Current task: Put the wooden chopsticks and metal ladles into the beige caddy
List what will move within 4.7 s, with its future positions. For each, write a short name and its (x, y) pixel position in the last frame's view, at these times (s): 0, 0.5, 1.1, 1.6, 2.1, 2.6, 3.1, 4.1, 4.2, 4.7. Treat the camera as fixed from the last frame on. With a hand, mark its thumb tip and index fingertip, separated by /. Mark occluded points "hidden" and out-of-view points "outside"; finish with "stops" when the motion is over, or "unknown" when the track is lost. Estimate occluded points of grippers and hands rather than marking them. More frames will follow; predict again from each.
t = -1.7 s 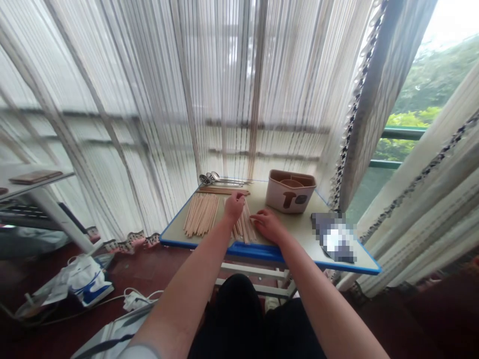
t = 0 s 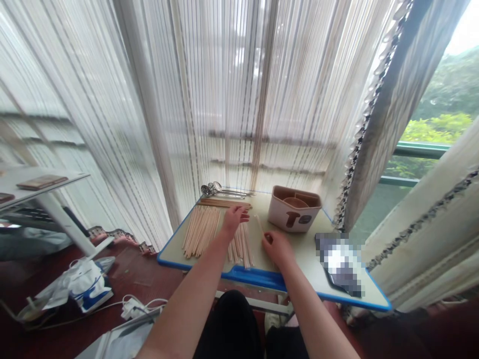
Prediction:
wooden chopstick: (261, 231) (257, 242) (257, 249) stops
wooden chopstick: hidden hidden hidden (184, 227) (187, 225) (210, 220) (277, 215) (286, 186) (286, 188) (286, 192)
left hand: (244, 207)/(245, 209) (237, 199)/(238, 201) (186, 221)/(188, 218) (185, 229)/(185, 231) (185, 233)/(186, 232) (196, 229)/(196, 234) (264, 234)/(263, 234) (278, 192)/(282, 193) (277, 194)/(281, 194) (279, 197)/(284, 195)
right hand: (265, 238)/(265, 238) (260, 241)/(256, 239) (208, 229)/(206, 225) (212, 229)/(210, 225) (213, 233)/(210, 229) (221, 235)/(219, 218) (286, 209)/(278, 206) (288, 183)/(285, 183) (286, 186)/(284, 187) (291, 188)/(288, 188)

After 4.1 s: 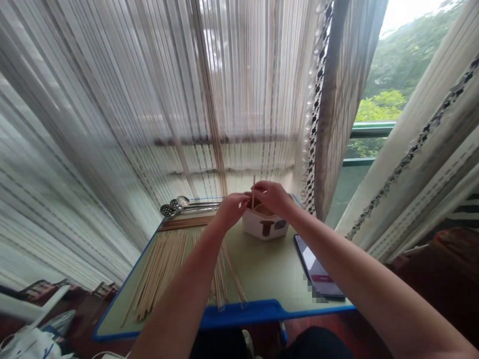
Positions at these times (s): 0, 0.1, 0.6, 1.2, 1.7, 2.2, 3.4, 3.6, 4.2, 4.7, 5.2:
wooden chopstick: hidden hidden hidden (140, 271) (136, 278) (123, 270) (182, 262) (204, 248) (267, 196) (267, 193) (256, 197)
left hand: (247, 202)/(252, 202) (246, 204)/(251, 203) (248, 207)/(253, 203) (136, 276)/(139, 274) (132, 289)/(135, 287) (118, 292)/(124, 292) (172, 282)/(178, 276) (195, 267)/(201, 262) (251, 208)/(255, 204) (246, 210)/(252, 207) (249, 211)/(252, 208)
right hand: (253, 191)/(251, 192) (252, 195)/(250, 197) (258, 197)/(255, 197) (175, 266)/(169, 258) (161, 287)/(155, 280) (165, 288)/(161, 282) (189, 242)/(189, 239) (209, 229)/(208, 225) (296, 185)/(290, 178) (283, 179)/(280, 178) (262, 182)/(261, 180)

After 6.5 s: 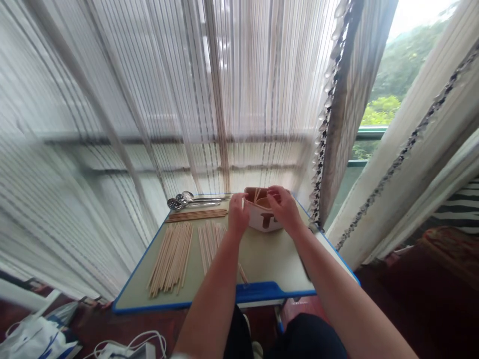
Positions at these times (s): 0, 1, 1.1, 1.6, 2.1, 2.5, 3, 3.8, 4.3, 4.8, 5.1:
wooden chopstick: hidden hidden hidden (151, 260) (154, 258) (153, 258) (151, 256) (259, 202) (288, 190) (265, 191) (263, 195)
left hand: (246, 203)/(248, 198) (148, 263)/(148, 259) (151, 265)/(151, 263) (154, 265)/(154, 268) (155, 266)/(155, 269) (155, 265)/(157, 264) (153, 259)/(156, 261) (246, 218)/(247, 215) (255, 203)/(256, 198) (256, 205)/(257, 203) (256, 205)/(257, 202)
right hand: (270, 196)/(269, 191) (188, 243)/(191, 233) (182, 249)/(184, 241) (180, 253)/(179, 248) (181, 265)/(180, 261) (195, 260)/(191, 258) (203, 256)/(200, 253) (262, 204)/(255, 202) (300, 188)/(294, 185) (267, 194)/(266, 189) (266, 195)/(262, 192)

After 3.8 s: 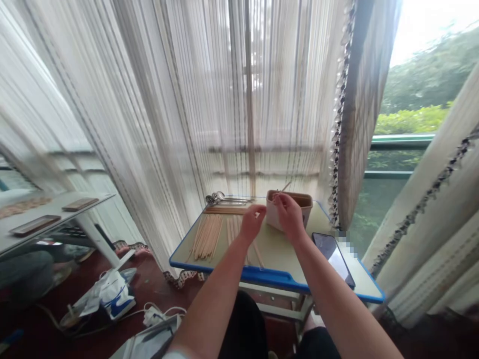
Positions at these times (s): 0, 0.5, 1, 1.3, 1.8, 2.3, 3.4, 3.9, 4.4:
wooden chopstick: (276, 197) (305, 191) (285, 192) (282, 195) (279, 199) (279, 197) hidden hidden hidden
wooden chopstick: hidden hidden hidden hidden hidden hidden (191, 236) (188, 237) (205, 240)
left hand: (265, 210)/(267, 209) (275, 202)/(276, 198) (276, 203)/(278, 202) (276, 203)/(278, 202) (275, 203)/(277, 202) (266, 196)/(268, 192) (194, 242)/(189, 244) (187, 242)/(186, 243) (201, 246)/(203, 244)
right hand: (278, 197)/(273, 197) (315, 190)/(311, 187) (286, 194)/(286, 190) (285, 194)/(282, 193) (284, 195)/(282, 193) (288, 196)/(287, 191) (227, 243)/(223, 238) (231, 262)/(229, 256) (213, 241)/(214, 238)

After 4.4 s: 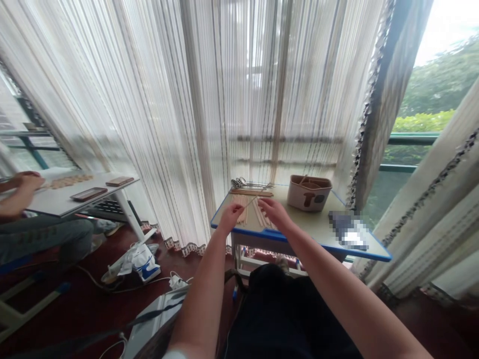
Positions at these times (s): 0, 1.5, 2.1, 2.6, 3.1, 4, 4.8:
wooden chopstick: (249, 203) (309, 174) (303, 179) (302, 179) (302, 179) (299, 180) (298, 181)
left hand: (244, 208)/(243, 209) (295, 188)/(298, 183) (296, 187)/(298, 183) (298, 187)/(300, 183) (297, 186)/(298, 182) stops
right hand: (259, 201)/(256, 201) (311, 174)/(307, 175) (306, 180)/(303, 174) (306, 177)/(302, 177) (306, 178)/(303, 173) (301, 179)/(300, 173) (301, 176)/(300, 176)

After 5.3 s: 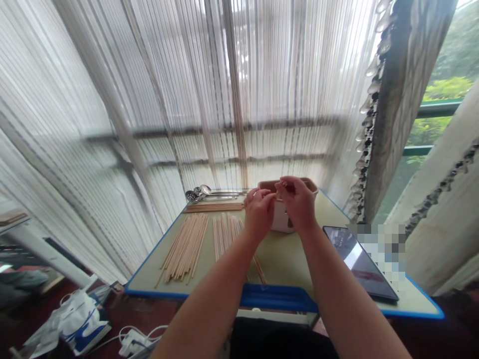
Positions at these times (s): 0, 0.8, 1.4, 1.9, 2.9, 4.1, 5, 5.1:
wooden chopstick: hidden hidden (166, 254) (157, 257) (191, 230) (284, 193) (277, 193) (278, 193)
left hand: (272, 200)/(276, 195) (211, 211)/(213, 209) (159, 265)/(161, 263) (150, 267)/(156, 267) (166, 262)/(170, 257) (267, 217)/(263, 207) (267, 221)/(264, 206) (266, 221)/(264, 206)
right hand: (279, 184)/(281, 180) (271, 204)/(280, 190) (182, 262)/(185, 257) (187, 251)/(187, 248) (195, 204)/(197, 210) (288, 178)/(281, 181) (275, 195)/(280, 180) (279, 194)/(280, 179)

